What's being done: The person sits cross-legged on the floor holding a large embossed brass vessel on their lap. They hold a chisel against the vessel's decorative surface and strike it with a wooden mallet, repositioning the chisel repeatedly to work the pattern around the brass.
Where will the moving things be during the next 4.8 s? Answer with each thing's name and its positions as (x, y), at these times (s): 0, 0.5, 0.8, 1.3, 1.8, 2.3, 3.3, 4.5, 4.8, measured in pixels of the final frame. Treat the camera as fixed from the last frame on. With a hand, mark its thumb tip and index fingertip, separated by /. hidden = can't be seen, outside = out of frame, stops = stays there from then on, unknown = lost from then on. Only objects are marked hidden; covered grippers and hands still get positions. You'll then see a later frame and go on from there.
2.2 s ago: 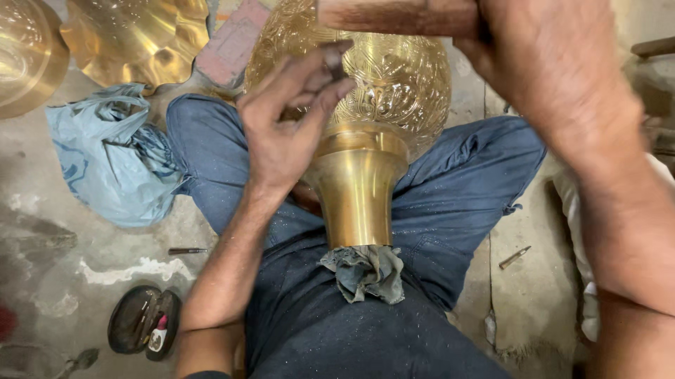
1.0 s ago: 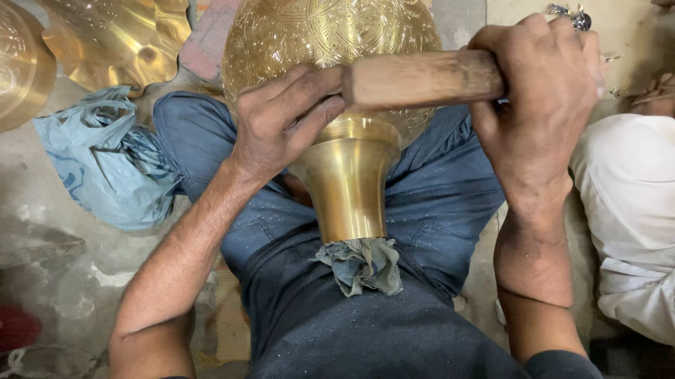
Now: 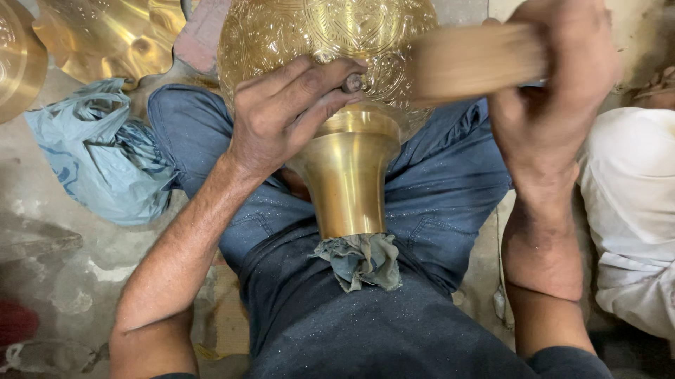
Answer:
small metal chisel: (351, 83) (346, 84) (356, 80) (359, 78) (353, 79) (360, 74) (363, 72) (356, 69) (352, 78)
wooden block mallet: (487, 61) (447, 64) (479, 56) (470, 54) (448, 60) (579, 54) (582, 49) (549, 38) (446, 65)
right hand: (498, 56)/(518, 19) (502, 79)/(499, 39) (501, 74)/(508, 34) (505, 80)/(511, 49) (483, 65)/(533, 33) (519, 36)/(579, 13) (516, 35)/(587, 9) (489, 63)/(540, 17) (488, 79)/(507, 51)

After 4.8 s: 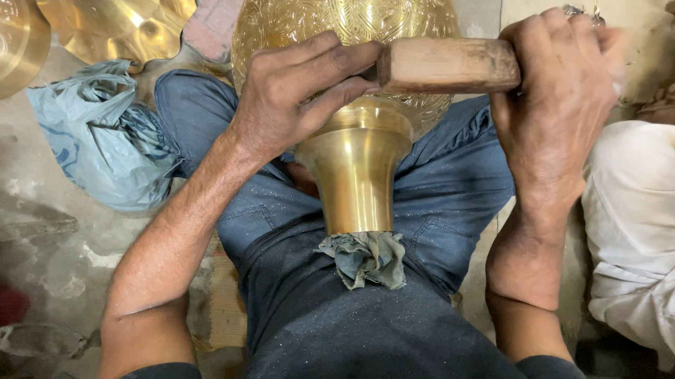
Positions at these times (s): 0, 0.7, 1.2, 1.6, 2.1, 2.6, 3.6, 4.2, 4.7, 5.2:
wooden block mallet: (464, 65) (559, 41) (455, 51) (504, 42) (475, 51) (470, 51) (525, 49) (460, 64) (464, 61) (492, 64)
right hand: (505, 81)/(528, 55) (497, 66)/(532, 39) (512, 58)/(567, 22) (507, 61)/(533, 15) (505, 81)/(522, 40) (504, 79)/(523, 45) (487, 66)/(523, 44) (498, 78)/(526, 36) (492, 67)/(516, 45) (498, 87)/(523, 42)

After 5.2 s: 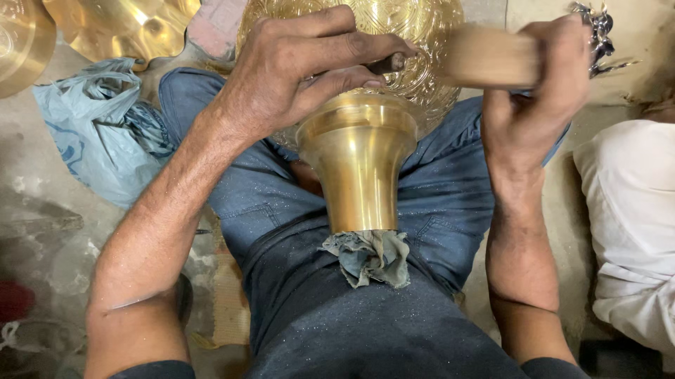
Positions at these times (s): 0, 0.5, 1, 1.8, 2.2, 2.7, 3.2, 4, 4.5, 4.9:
small metal chisel: (388, 64) (391, 67) (392, 66) (393, 68) (393, 69) (337, 3) (357, 34) (368, 34) (363, 47) (371, 36)
wooden block mallet: (498, 59) (565, 52) (487, 68) (539, 78) (476, 74) (463, 64) (471, 25) (494, 10) (458, 28) (562, 20)
left hand: (365, 87)/(382, 47) (367, 87)/(388, 51) (370, 88)/(390, 47) (371, 89)/(392, 50) (373, 89)/(395, 49) (339, 29)/(339, 2) (358, 58)/(362, 13) (361, 66)/(364, 21) stops
right hand: (503, 82)/(530, 36) (494, 55)/(519, 44) (490, 79)/(543, 38) (488, 73)/(520, 58) (496, 89)/(524, 64) (482, 89)/(506, 74) (493, 63)/(515, 27) (509, 63)/(514, 36) (529, 67)/(537, 21) (520, 53)/outside

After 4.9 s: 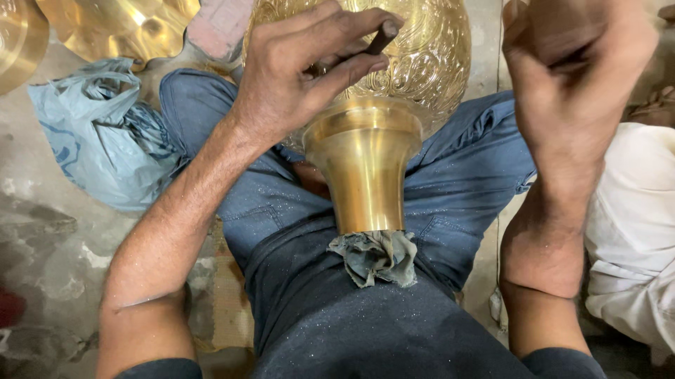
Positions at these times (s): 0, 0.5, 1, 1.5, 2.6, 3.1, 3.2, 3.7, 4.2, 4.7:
small metal chisel: (382, 39) (381, 43) (374, 47) (382, 43) (385, 42) (383, 44) (388, 41) (390, 43) stops
wooden block mallet: (564, 26) (556, 30) (466, 33) (497, 30) (547, 40) (467, 49) (517, 44) (552, 46) (540, 47) (481, 54)
right hand: (524, 57)/outside (517, 73)/(528, 39) (515, 56)/outside (518, 61)/(540, 10) (498, 65)/(536, 26) (501, 72)/(533, 27) (504, 67)/(549, 15) (489, 57)/(520, 40) (495, 71)/(548, 24) (489, 82)/(549, 29)

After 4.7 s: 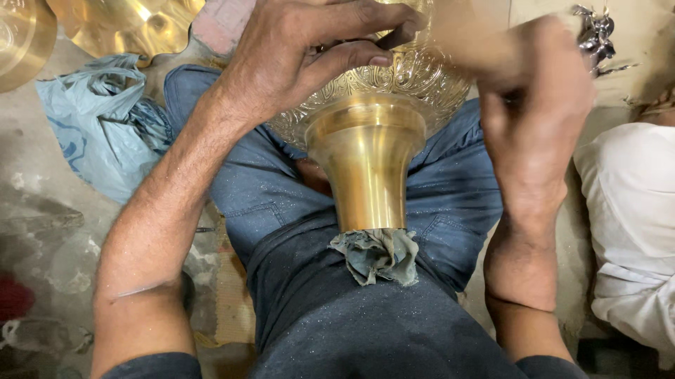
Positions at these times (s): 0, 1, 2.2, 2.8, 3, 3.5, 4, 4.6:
small metal chisel: (395, 37) (391, 31) (392, 10) (392, 9) (387, 16) (386, 15) (387, 9) outside
wooden block mallet: (485, 47) (477, 54) (579, 9) (596, 11) (476, 14) (479, 17) (483, 13) (552, 8)
left hand: (377, 59)/(393, 19) (372, 46)/(382, 17) (380, 42)/outside (376, 41)/outside (376, 43)/outside (376, 40)/outside (373, 41)/outside (370, 36)/outside
right hand: (493, 76)/(555, 21) (500, 75)/(533, 44) (507, 38)/(546, 22) (522, 22)/outside (504, 38)/outside (508, 51)/(537, 31) (509, 44)/(537, 23) (516, 35)/(542, 14)

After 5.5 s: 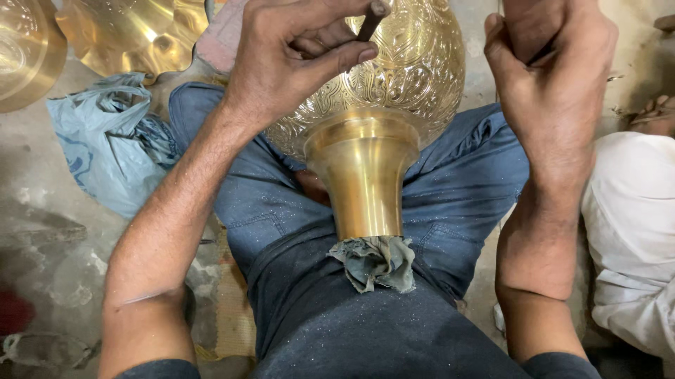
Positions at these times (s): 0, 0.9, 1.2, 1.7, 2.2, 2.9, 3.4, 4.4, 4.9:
small metal chisel: (370, 22) (389, 74) (395, 88) (396, 80) (394, 79) (406, 75) (407, 72) (402, 66) (399, 64)
wooden block mallet: (536, 26) (459, 98) (461, 93) (469, 86) (459, 85) (507, 88) (474, 88) (541, 66) (591, 63)
left hand: (365, 53)/(367, 12) (382, 90)/(392, 50) (379, 101)/(393, 67) (381, 98)/(389, 62) (385, 99)/(399, 58) (387, 96)/(406, 57) (393, 93)/(410, 53) (385, 85)/(402, 45) (385, 85)/(398, 46)
right hand: (486, 51)/(519, 22) (459, 132)/(484, 112) (471, 123)/(493, 96) (501, 92)/(519, 85) (486, 98)/(513, 72) (492, 102)/(515, 81) (493, 101)/(514, 86) (502, 90)/(531, 76) (514, 70)/(536, 67)

